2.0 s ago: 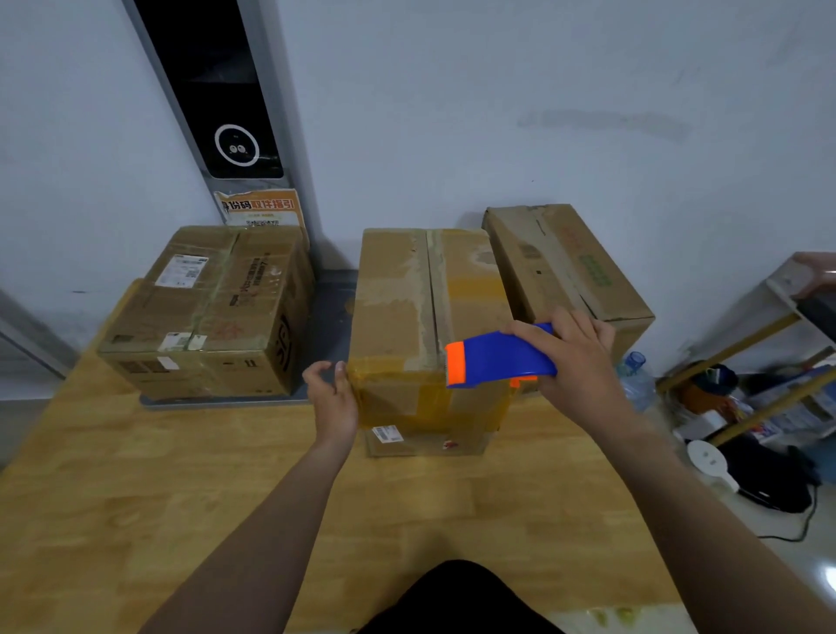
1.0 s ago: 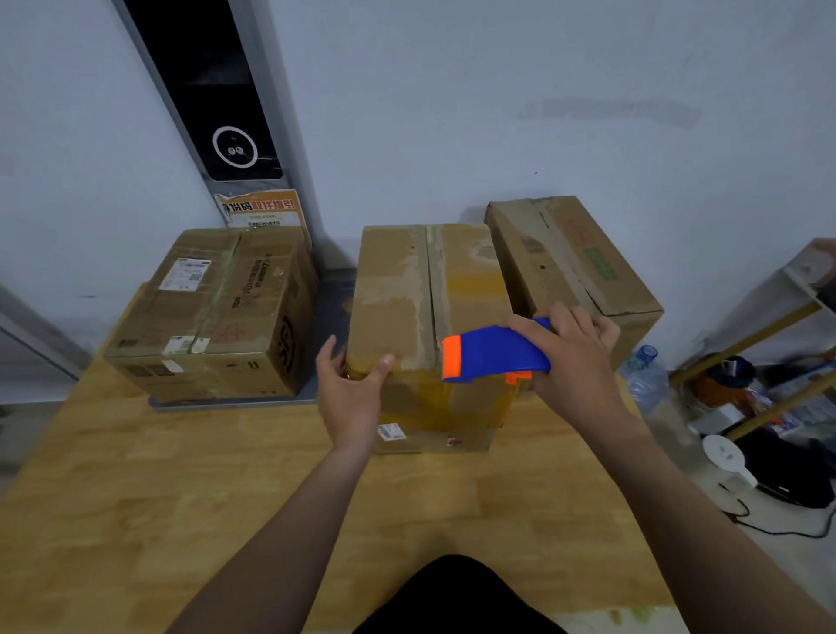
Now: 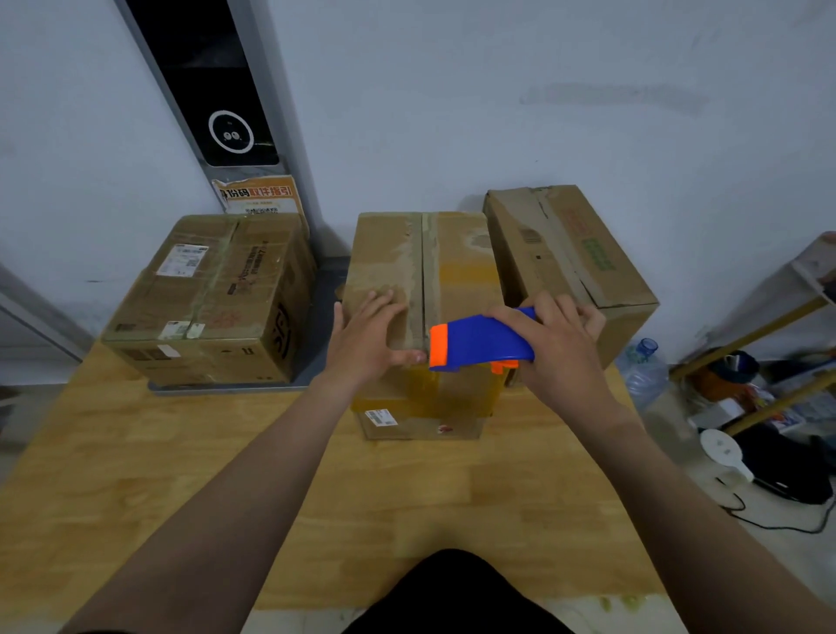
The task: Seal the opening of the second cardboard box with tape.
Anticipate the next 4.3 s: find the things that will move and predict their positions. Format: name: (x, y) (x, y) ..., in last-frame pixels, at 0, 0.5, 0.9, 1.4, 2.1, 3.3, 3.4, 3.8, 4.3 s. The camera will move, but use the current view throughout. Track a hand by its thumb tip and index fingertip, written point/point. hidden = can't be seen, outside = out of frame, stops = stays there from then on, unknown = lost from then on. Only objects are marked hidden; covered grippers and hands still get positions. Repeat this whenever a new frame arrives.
blue and orange tape dispenser: (486, 341) (498, 346) (546, 340) (535, 338) (543, 334) (523, 330) (524, 333) (527, 331) (564, 333)
left hand: (426, 352)/(404, 298) (425, 353)/(408, 294) (426, 352)/(410, 301) (440, 348)/(404, 295) (481, 347)/(461, 298) (475, 336)/(455, 289) (475, 336)/(454, 288) (475, 335)/(454, 290) (492, 329)/(462, 289)
right hand: (510, 353)/(492, 307) (532, 361)/(517, 311) (593, 342)/(576, 304) (583, 350)/(575, 307) (593, 344)/(580, 304) (569, 338)/(555, 294) (572, 343)/(557, 297) (575, 347)/(562, 303) (608, 342)/(598, 301)

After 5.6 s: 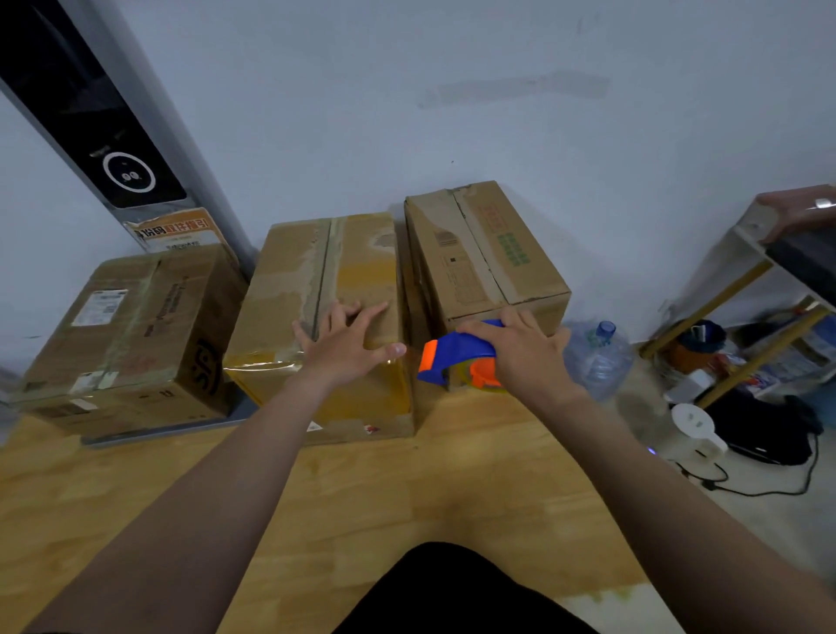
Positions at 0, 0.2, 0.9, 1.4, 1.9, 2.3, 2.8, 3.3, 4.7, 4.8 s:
blue and orange tape dispenser: (465, 353) (456, 355) (473, 445) (448, 461) stops
left hand: (404, 342)/(384, 302) (405, 343)/(385, 304) (402, 342)/(387, 307) (390, 346)/(381, 302) (262, 374)/(296, 348) (281, 377)/(280, 336) (274, 364)/(242, 334) (287, 339)/(232, 319) (304, 377)/(313, 321) (297, 379)/(307, 316)
right hand: (486, 350)/(461, 318) (483, 349)/(453, 321) (497, 445)/(476, 418) (475, 416)/(466, 392) (370, 355)/(335, 325) (319, 380)/(308, 340) (324, 353)/(379, 325) (337, 325)/(402, 299) (298, 356)/(312, 315) (297, 361)/(313, 316)

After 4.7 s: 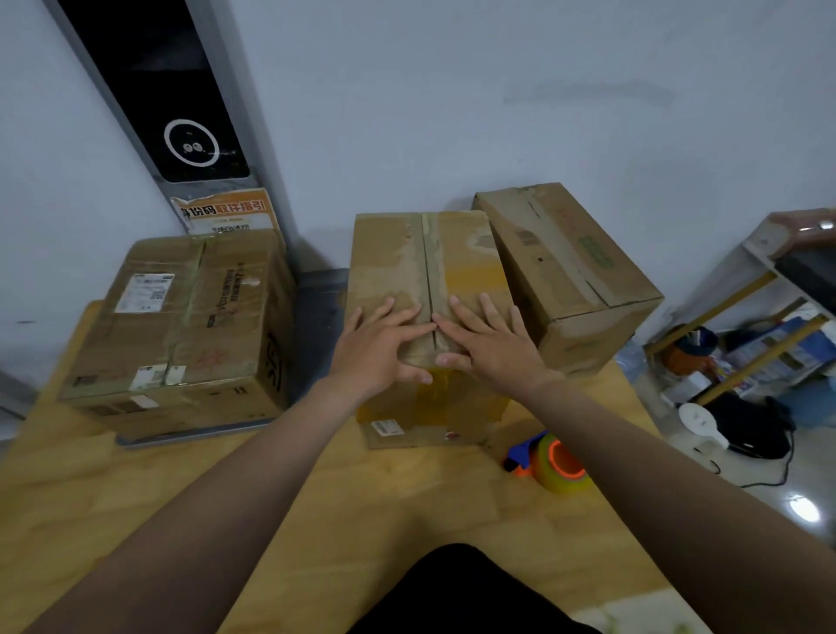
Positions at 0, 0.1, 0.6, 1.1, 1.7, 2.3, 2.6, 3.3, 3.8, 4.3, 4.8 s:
cardboard box with yellow tape: (430, 324) (430, 324) (430, 324) (430, 324) (430, 324) (430, 324) (430, 324) (431, 316) (428, 315) (361, 304) (320, 294)
left hand: (436, 377)/(436, 318) (427, 379)/(430, 313) (364, 385)/(390, 326) (391, 364)/(385, 318) (357, 325)/(348, 317) (419, 337)/(426, 317) (416, 331)/(412, 307) (396, 337)/(347, 301) (368, 315)/(352, 309) (306, 313)/(265, 299) (267, 299)/(231, 276)
right hand: (439, 356)/(437, 312) (442, 361)/(438, 314) (492, 361)/(480, 329) (496, 331)/(524, 310) (508, 331)/(506, 342) (445, 345)/(430, 322) (447, 334)/(439, 308) (488, 329)/(515, 304) (486, 322)/(496, 321) (413, 313)/(440, 276) (351, 301)/(376, 265)

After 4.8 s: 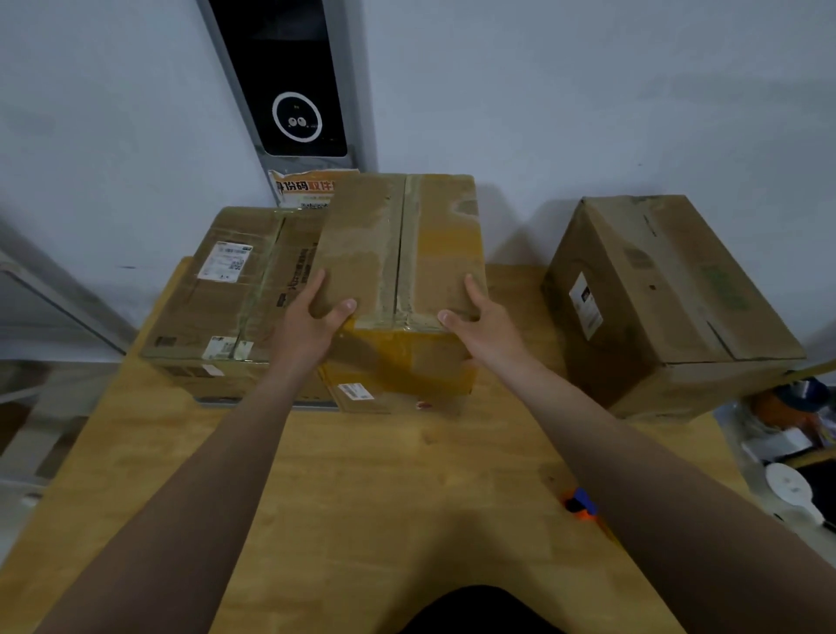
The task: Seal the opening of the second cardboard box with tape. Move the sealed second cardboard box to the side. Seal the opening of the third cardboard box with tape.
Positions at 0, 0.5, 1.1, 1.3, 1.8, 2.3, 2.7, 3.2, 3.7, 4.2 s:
cardboard box with yellow tape: (401, 290) (385, 280) stops
cardboard box with green and red print: (662, 309) (662, 309) (662, 309) (662, 309) (680, 295) (683, 287) (759, 268) outside outside outside
left hand: (355, 296)/(321, 266) (340, 279)/(311, 256) (529, 305)/(523, 277) (612, 329)/(598, 298) (691, 325)/(636, 274) (697, 342)/(622, 281) (750, 367)/(672, 265) outside/(744, 480) outside outside
right hand: (440, 310)/(470, 273) (420, 293)/(450, 254) (607, 328)/(626, 294) (696, 343)/(711, 313) (725, 328)/(744, 289) (739, 334)/(763, 285) (810, 364)/outside outside outside outside

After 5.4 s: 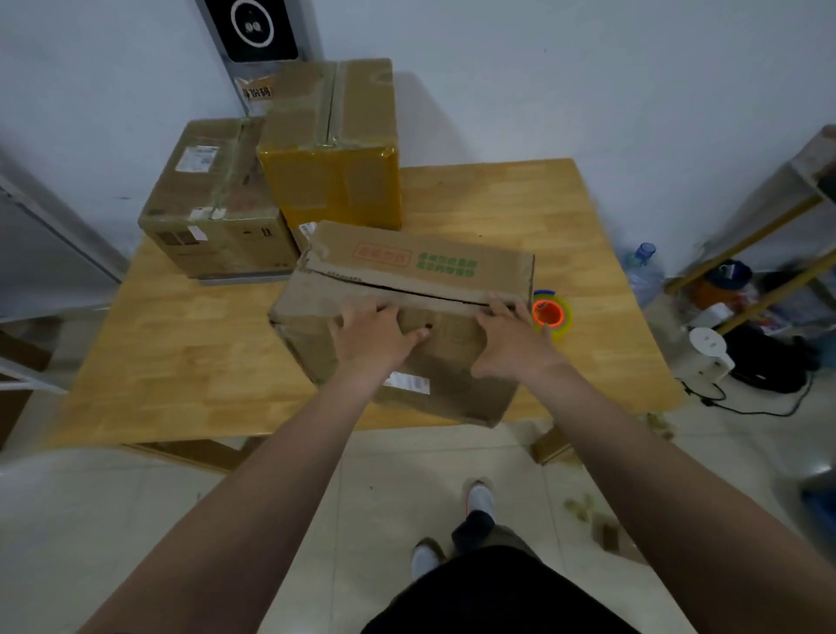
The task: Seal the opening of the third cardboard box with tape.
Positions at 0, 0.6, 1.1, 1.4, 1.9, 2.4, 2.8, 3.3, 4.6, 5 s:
blue and orange tape dispenser: (549, 314) (549, 314) (544, 296) (551, 300) (568, 193) (456, 157) (400, 170) (373, 198) (394, 232) (392, 234)
cardboard box with green and red print: (408, 315) (429, 285) (435, 291) stops
left hand: (429, 327)/(397, 314) (508, 241)/(492, 220) (538, 216)/(514, 206) (537, 215)/(511, 204) (508, 189)/(507, 184) (382, 122)/(409, 151) (342, 133)/(359, 157) (314, 200)/(324, 209) (295, 258)/(304, 272) (312, 270)/(321, 283)
right hand: (480, 371)/(479, 314) (565, 253)/(556, 234) (557, 298)/(564, 292) (562, 304)/(567, 300) (585, 214)/(586, 177) (488, 182)/(486, 126) (445, 188)/(429, 130) (417, 214)/(399, 157) (437, 245)/(416, 196) (436, 246)/(415, 202)

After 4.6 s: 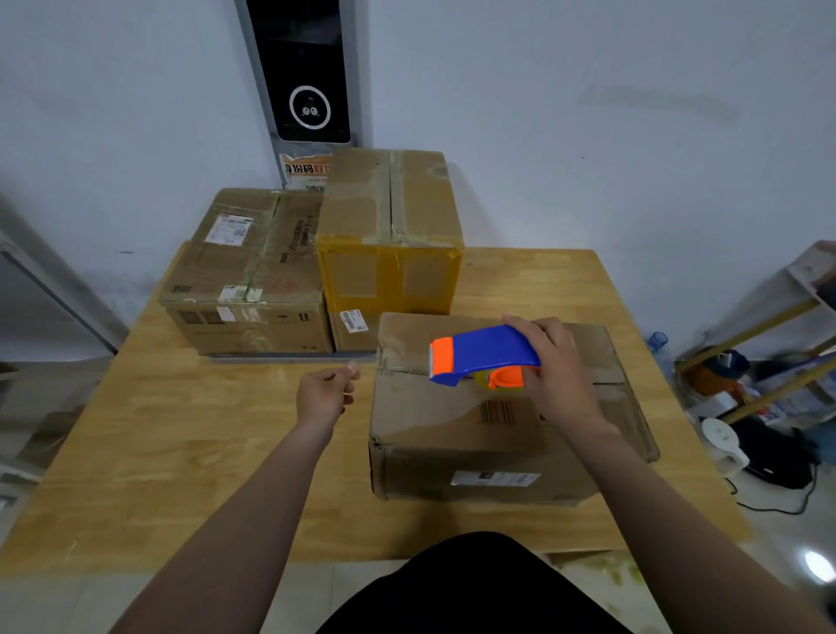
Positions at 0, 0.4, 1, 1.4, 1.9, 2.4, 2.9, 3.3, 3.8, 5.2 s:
blue and orange tape dispenser: (487, 356) (484, 357) (489, 360) (490, 358) (497, 354) (581, 343) (607, 358) (606, 359) (603, 362) (532, 360)
left hand: (351, 362)/(360, 379) (368, 375)/(378, 392) (361, 379)/(369, 389) (392, 351)/(403, 390) (392, 350)/(392, 379) (396, 348)/(383, 378) (395, 347)/(383, 367) (487, 398)/(429, 364) (556, 407)/(519, 372) (395, 378)/(347, 359)
right hand: (526, 367)/(510, 316) (526, 368)/(506, 320) (528, 367)/(504, 321) (528, 364)/(505, 318) (537, 366)/(517, 310) (623, 351)/(607, 297) (647, 371)/(640, 315) (648, 372)/(638, 321) (644, 376)/(631, 323) (572, 371)/(566, 325)

